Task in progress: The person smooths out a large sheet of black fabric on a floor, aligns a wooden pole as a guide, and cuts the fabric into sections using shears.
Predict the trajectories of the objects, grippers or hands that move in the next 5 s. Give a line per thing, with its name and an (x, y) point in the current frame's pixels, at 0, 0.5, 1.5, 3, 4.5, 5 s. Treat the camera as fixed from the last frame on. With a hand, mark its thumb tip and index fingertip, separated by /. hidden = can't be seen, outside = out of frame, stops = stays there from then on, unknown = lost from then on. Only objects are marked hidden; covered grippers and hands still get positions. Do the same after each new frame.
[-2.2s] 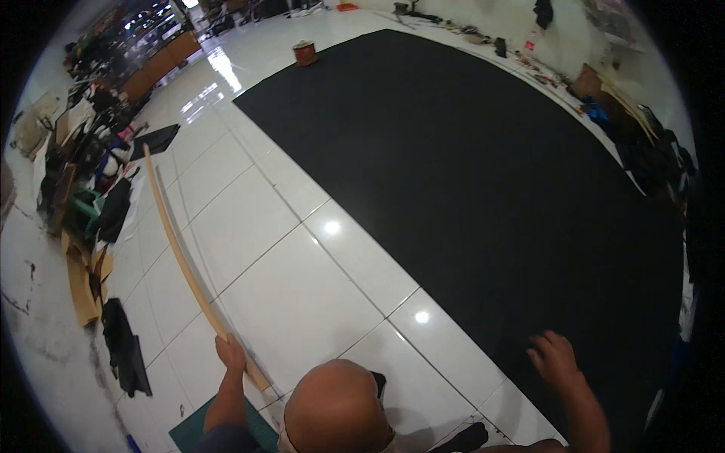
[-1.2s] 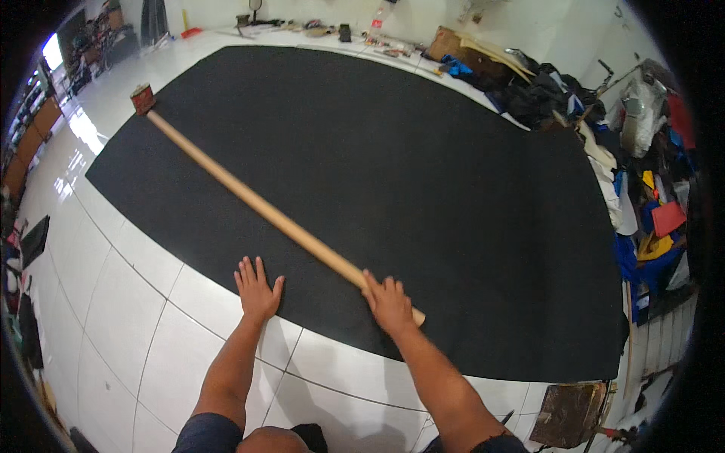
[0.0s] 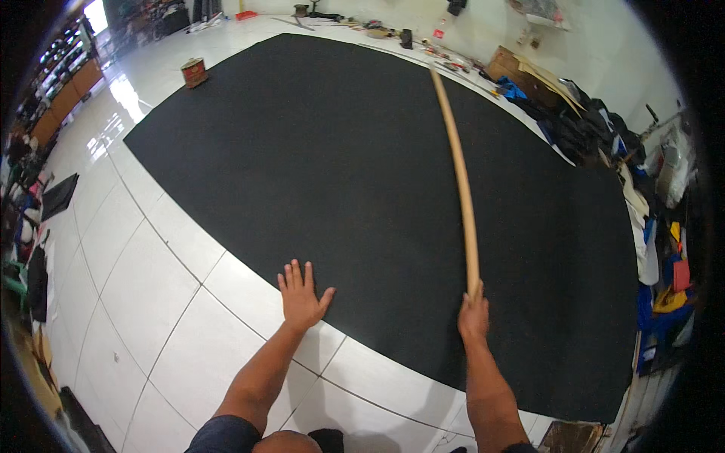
long wooden pole: (463, 188) (277, 186) (137, 297) (357, 425) stops
black-handled shears: outside outside outside outside (512, 421) (501, 417)
left hand: (332, 290)/(306, 264) (325, 291)/(307, 269) (186, 341)/(162, 330) (443, 390)/(450, 380) (454, 389)/(457, 384) (454, 389)/(456, 386)
right hand: (469, 298)/(483, 283) (376, 292)/(380, 265) (460, 389)/(464, 380) (508, 398)/(509, 395) (450, 438)/(438, 446) (434, 429)/(426, 437)

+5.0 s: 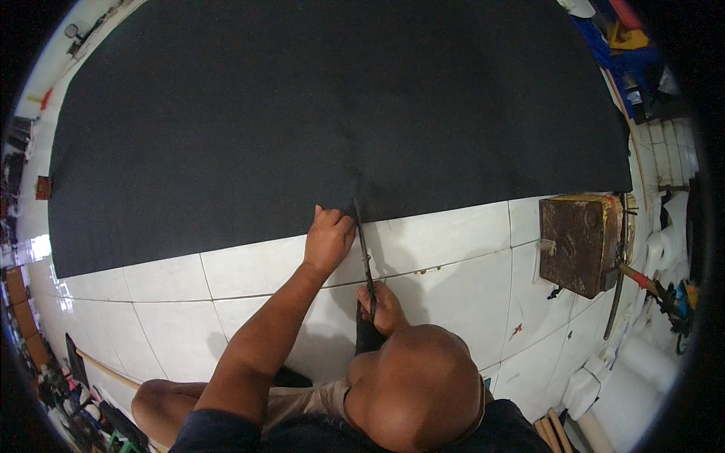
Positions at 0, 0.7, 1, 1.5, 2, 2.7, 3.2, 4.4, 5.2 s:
black-handled shears: (367, 265) (369, 261) (365, 234) (356, 195) (355, 169) (343, 111) (339, 99) (326, 41) (335, 38)
left hand: (351, 229)/(351, 223) (351, 229)/(352, 225) (350, 231)/(351, 224) (340, 247)/(343, 225) (342, 249)/(348, 225) (346, 254)/(347, 230) (357, 257)/(361, 225) (292, 66)/(278, 51) (307, 88)/(291, 74)
right hand: (359, 288)/(364, 298) (360, 282)/(366, 294) (357, 257)/(366, 269) (345, 216)/(354, 232) (344, 182)/(355, 205) (331, 113)/(342, 135) (324, 96)/(335, 117) (309, 35)/(318, 50) (316, 20)/(327, 32)

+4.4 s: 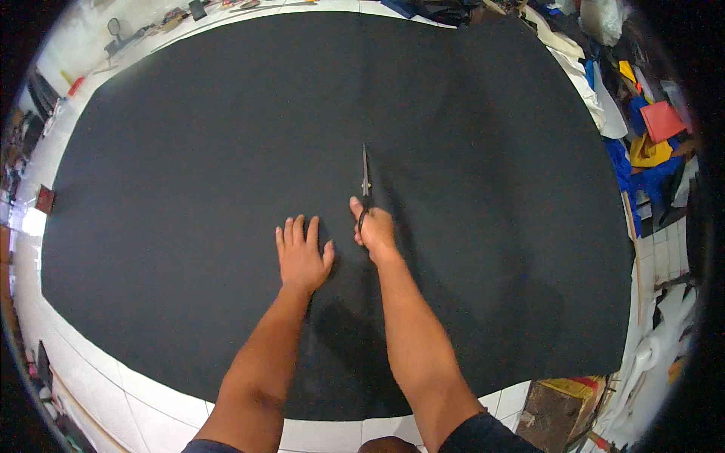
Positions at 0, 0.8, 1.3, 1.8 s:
black-handled shears: (366, 189) (376, 158) (373, 102) (374, 112)
left hand: (326, 243)/(313, 217) (337, 269)/(323, 243) (338, 269)/(322, 244) (343, 101)/(330, 85)
right hand: (352, 199)/(358, 222) (363, 172)/(372, 193) (361, 108)/(371, 127) (363, 116)/(371, 136)

